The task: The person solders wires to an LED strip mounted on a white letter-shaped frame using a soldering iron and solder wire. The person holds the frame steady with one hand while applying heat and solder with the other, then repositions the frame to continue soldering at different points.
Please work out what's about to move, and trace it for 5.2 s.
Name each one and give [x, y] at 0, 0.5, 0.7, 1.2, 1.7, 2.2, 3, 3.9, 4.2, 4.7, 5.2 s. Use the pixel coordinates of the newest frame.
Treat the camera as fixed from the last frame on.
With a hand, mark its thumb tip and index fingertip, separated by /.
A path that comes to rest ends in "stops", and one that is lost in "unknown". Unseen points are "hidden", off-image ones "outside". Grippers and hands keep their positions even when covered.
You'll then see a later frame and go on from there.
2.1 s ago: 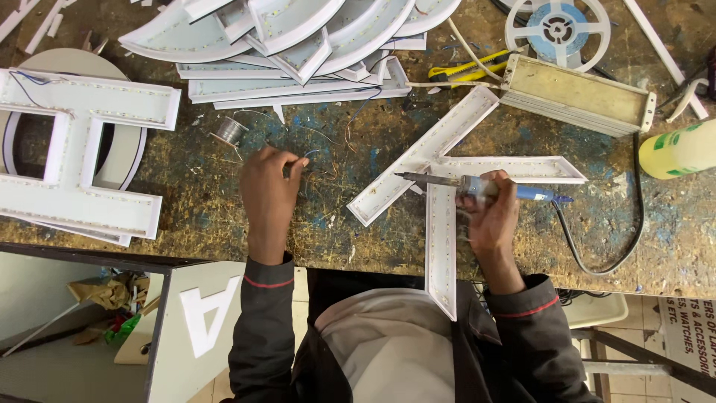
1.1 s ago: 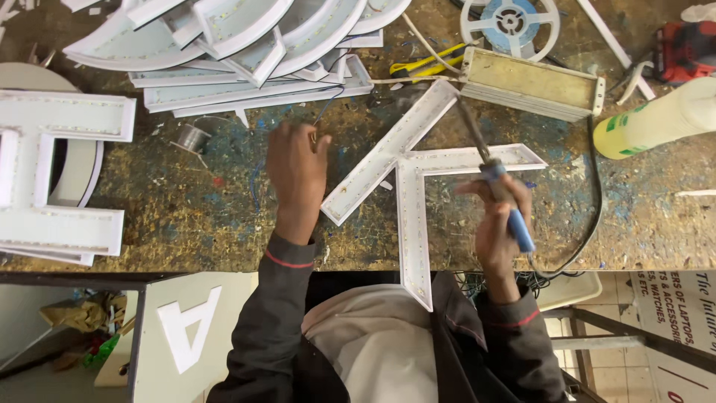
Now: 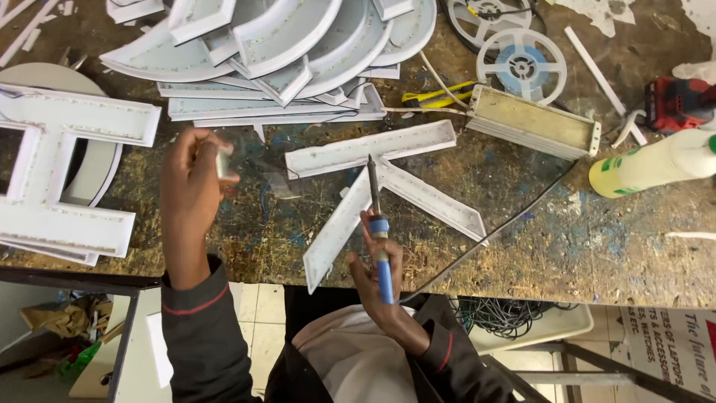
blue-handled soldering iron: [378, 226] [541, 221] [683, 221] outside outside outside [555, 193] [505, 215] [513, 236] [525, 223] [460, 235]
white K-shaped letter frame: [377, 163] [374, 163] [377, 165] [377, 165] [377, 165] [377, 165] [377, 165] [369, 168] [353, 173] [341, 184] [340, 186]
spool of solder wire: [223, 163] [364, 223] [404, 240] [592, 212] [580, 142] [629, 129] hidden hidden hidden [344, 278] [340, 276]
metal power supply box: [533, 121] [533, 121] [533, 121] [533, 121] [533, 121] [539, 89] [515, 115] stops
left hand: [212, 142]/[222, 143] [356, 236]/[321, 204] [426, 245]/[410, 229] [643, 175]/[613, 207] [608, 110]/[599, 129] [671, 98]/[650, 115] [478, 294]/[472, 269] [427, 241]/[422, 228] [382, 255]/[382, 249] [359, 279]/[358, 257] [361, 268]/[371, 269]
right hand: [350, 252]/[368, 251] [568, 241]/[559, 227] outside/[710, 235] outside outside outside [576, 226]/[572, 208] [507, 239]/[505, 220] [531, 252]/[529, 243] [560, 242]/[545, 212] [446, 280]/[467, 260]

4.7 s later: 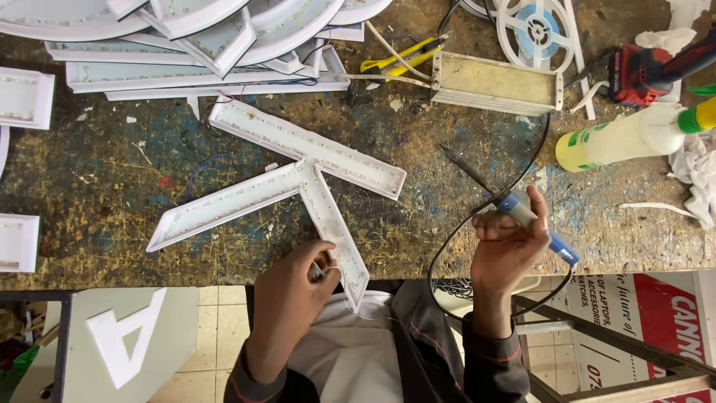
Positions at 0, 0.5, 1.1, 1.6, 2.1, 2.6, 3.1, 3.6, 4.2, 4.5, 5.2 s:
blue-handled soldering iron: [507, 203] [445, 222] [465, 228] [469, 224] [483, 217] [538, 212] [559, 214] [549, 221] [502, 116] [443, 97] [437, 101]
spool of solder wire: [318, 270] [311, 272] [288, 331] [284, 350] [312, 364] [322, 367] [324, 294] hidden hidden hidden hidden
left hand: [335, 270]/[332, 245] [338, 261]/[348, 260] [300, 290]/[317, 296] [302, 321]/[320, 312] [330, 344]/[356, 321] [330, 345]/[370, 345] [338, 284]/[332, 255] [373, 277]/[331, 260] [316, 267]/[320, 257] [264, 241]/[266, 236] [267, 227]/[244, 249]
right hand: [542, 222]/[527, 191] [432, 272]/[454, 249] [476, 247]/[489, 244] [485, 242]/[498, 238] [511, 248]/[506, 215] [593, 248]/[561, 243] [600, 245]/[575, 228] [624, 242]/[574, 214] [522, 93]/[497, 113] [451, 80]/[449, 107] [453, 87]/[435, 97]

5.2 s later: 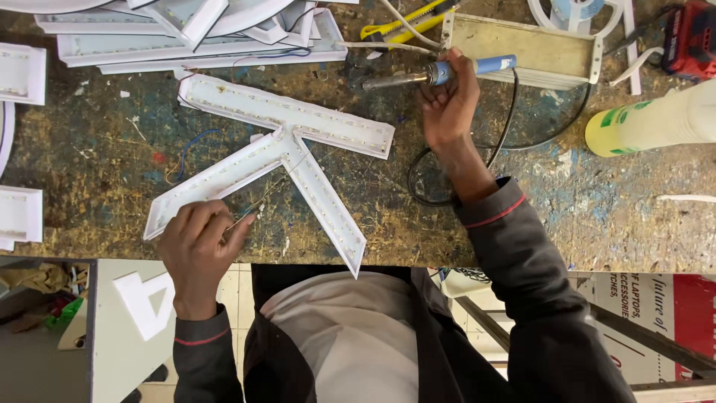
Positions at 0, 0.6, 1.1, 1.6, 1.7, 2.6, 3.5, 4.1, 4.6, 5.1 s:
blue-handled soldering iron: [441, 73] [437, 74] [437, 73] [437, 73] [436, 73] [436, 63] [440, 59] [442, 58] [430, 76] [424, 93]
spool of solder wire: hidden hidden [218, 238] [221, 235] [224, 240] [231, 220] [222, 216] stops
left hand: [252, 209]/[228, 231] [223, 204]/[223, 236] [223, 205]/[224, 229] [255, 211]/[224, 239] [260, 219]/[228, 241] [252, 196]/[242, 209] [355, 121]/[340, 111] [346, 169]/[361, 165] [307, 234]/[310, 225] [322, 241]/[317, 250]
right hand: [459, 56]/[439, 68] [456, 59]/[439, 69] [458, 57]/[438, 67] [453, 55]/[438, 68] [454, 56]/[438, 69] [460, 50]/[437, 57] [464, 50]/[442, 52] [468, 47]/[444, 49] [445, 60]/[427, 69] [432, 63]/[416, 80]

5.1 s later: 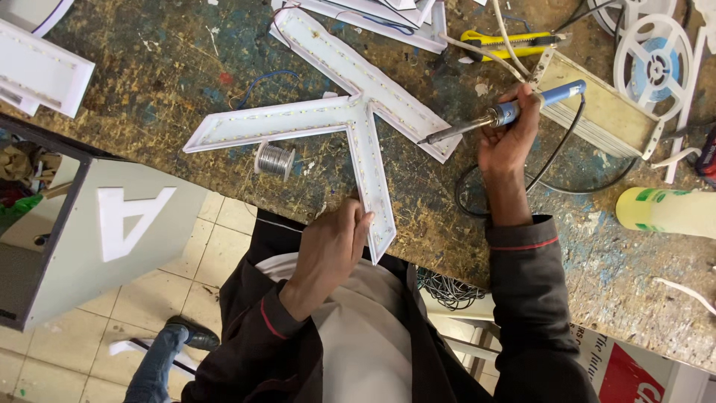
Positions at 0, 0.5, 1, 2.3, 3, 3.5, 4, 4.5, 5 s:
blue-handled soldering iron: [505, 114] [502, 117] [404, 128] [408, 114] [376, 137] [474, 41] [399, 115] [590, 92] [605, 245]
white K-shaped letter frame: [360, 104] [360, 103] [358, 101] [365, 110] [366, 111] [366, 112] [366, 108] [373, 114] [380, 93]
left hand: [371, 218]/[359, 224] [367, 225]/[361, 234] [369, 224]/[365, 233] [374, 245]/[367, 255] [379, 234]/[365, 246] [375, 231]/[363, 243] [375, 231]/[365, 237] [360, 225]/[387, 213] [414, 212]/[442, 154]
right hand: [526, 89]/[501, 100] [522, 89]/[499, 105] [385, 101]/[390, 120] [388, 78]/[398, 96] [353, 106]/[360, 132] [506, 0]/[473, 27] [386, 79]/[395, 93] [644, 93]/[614, 83] [619, 259]/[619, 249]

